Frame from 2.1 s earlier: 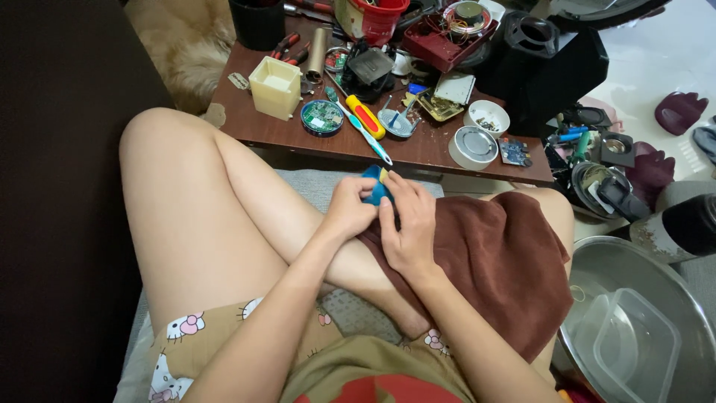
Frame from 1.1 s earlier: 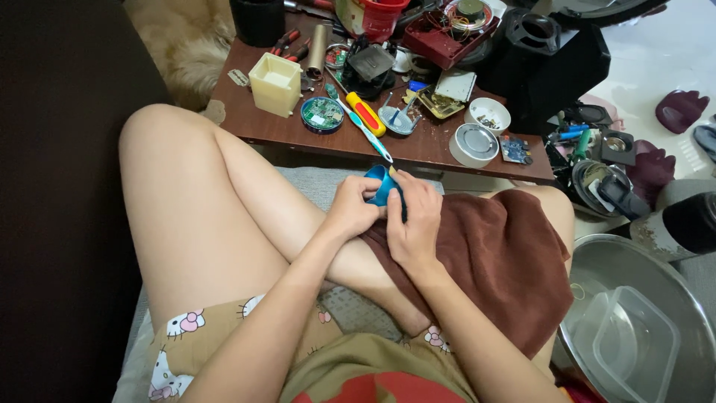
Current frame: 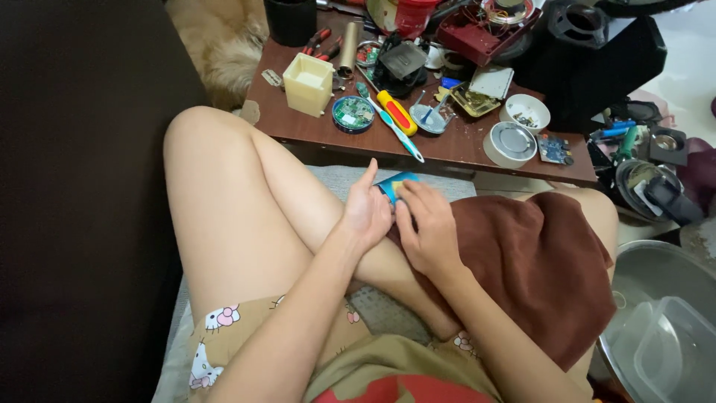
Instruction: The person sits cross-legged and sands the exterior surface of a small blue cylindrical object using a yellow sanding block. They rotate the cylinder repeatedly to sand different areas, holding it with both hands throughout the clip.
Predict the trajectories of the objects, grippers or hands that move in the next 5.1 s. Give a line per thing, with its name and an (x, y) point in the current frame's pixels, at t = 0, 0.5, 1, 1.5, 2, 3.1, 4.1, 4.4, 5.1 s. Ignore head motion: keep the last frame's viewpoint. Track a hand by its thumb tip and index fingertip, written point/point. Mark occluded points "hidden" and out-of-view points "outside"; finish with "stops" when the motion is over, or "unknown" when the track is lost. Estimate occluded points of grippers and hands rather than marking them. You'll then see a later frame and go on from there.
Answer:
left hand: (373, 160)/(407, 175) (380, 162)/(410, 179) (381, 162)/(405, 179) (390, 162)/(411, 177) (391, 162)/(411, 178) (393, 165)/(414, 178) (410, 173)/(419, 180) stops

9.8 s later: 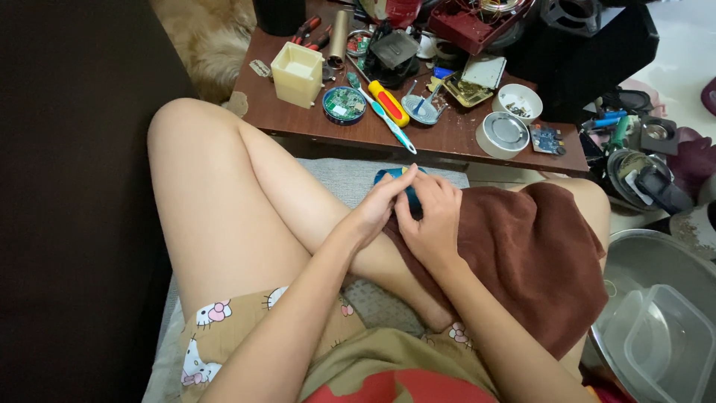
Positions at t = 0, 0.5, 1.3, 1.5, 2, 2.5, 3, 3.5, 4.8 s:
blue metal cylinder: (401, 189) (401, 191) (400, 191) (401, 191) (401, 189) (401, 189) (407, 198) (405, 204) (414, 194)
small yellow sanding pad: (405, 170) (405, 171) (405, 172) (399, 173) (398, 172) (398, 172) hidden hidden (449, 179)
left hand: (410, 167)/(417, 176) (411, 169)/(414, 181) (411, 169)/(415, 179) (411, 168)/(416, 179) (410, 166)/(419, 177) (410, 167)/(416, 178) (420, 181)/(427, 192) (397, 173)/(407, 191) (412, 196)/(407, 206)
right hand: (400, 198)/(406, 174) (401, 199)/(407, 177) (400, 198)/(407, 178) (397, 201)/(402, 180) (395, 203)/(401, 179) (394, 203)/(400, 181) (405, 199)/(412, 173) (392, 203)/(407, 178) (439, 177)/(434, 188)

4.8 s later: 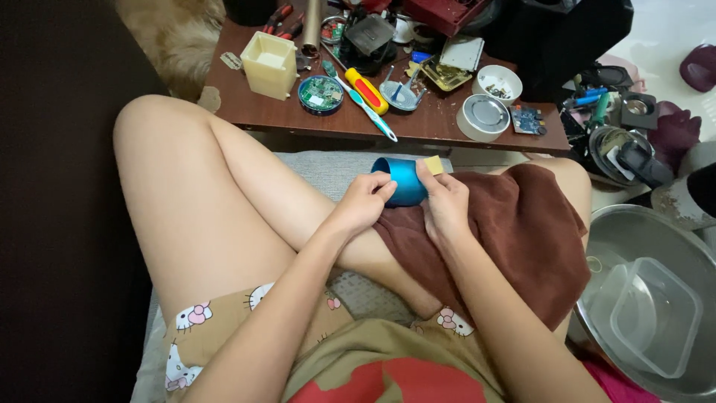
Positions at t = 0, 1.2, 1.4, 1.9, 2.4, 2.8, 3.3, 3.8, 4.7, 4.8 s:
blue metal cylinder: (399, 182) (397, 176) (400, 177) (399, 183) (399, 182) (397, 182) (387, 171) (365, 171) (368, 171) (372, 170)
small yellow sanding pad: (433, 166) (387, 183) (389, 180) (409, 162) (422, 162) hidden hidden hidden (404, 165) (417, 146)
left hand: (397, 185)/(393, 195) (403, 186)/(396, 176) (399, 182)/(394, 181) (402, 182)/(401, 181) (398, 189)/(398, 190) (403, 206)/(399, 192) (387, 179)/(382, 163) (371, 176)/(360, 163) (380, 179)/(362, 158) (380, 180)/(364, 157)
right hand: (423, 165)/(419, 176) (387, 197)/(390, 186) (386, 196)/(392, 187) (412, 174)/(410, 167) (415, 169)/(420, 155) (416, 166)/(417, 159) (439, 161)/(444, 152) (395, 184)/(398, 176) (409, 166)/(412, 158) (421, 153)/(423, 142)

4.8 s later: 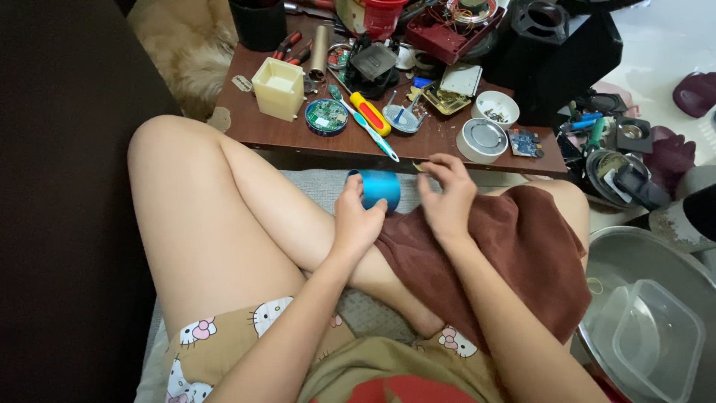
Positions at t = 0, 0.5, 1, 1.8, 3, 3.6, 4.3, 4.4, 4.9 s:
blue metal cylinder: (375, 190) (398, 188) (411, 195) (418, 208) (399, 198) (400, 199) (393, 192) stops
small yellow sanding pad: (418, 168) (388, 194) (396, 196) (416, 180) (406, 190) (403, 192) (407, 190) (406, 193) (427, 230)
left hand: (383, 200)/(368, 177) (392, 206)/(396, 181) (402, 213)/(407, 190) (408, 235)/(404, 220) (412, 225)/(387, 180) (412, 227)/(387, 181) (409, 217)/(377, 174) (406, 212)/(372, 174) (405, 216)/(376, 180)
right hand: (422, 175)/(424, 164) (395, 207)/(392, 192) (402, 195)/(406, 184) (422, 176)/(419, 184) (411, 181)/(413, 178) (406, 186)/(409, 182) (412, 183)/(413, 179) (411, 186)/(413, 182) (429, 223)/(438, 220)

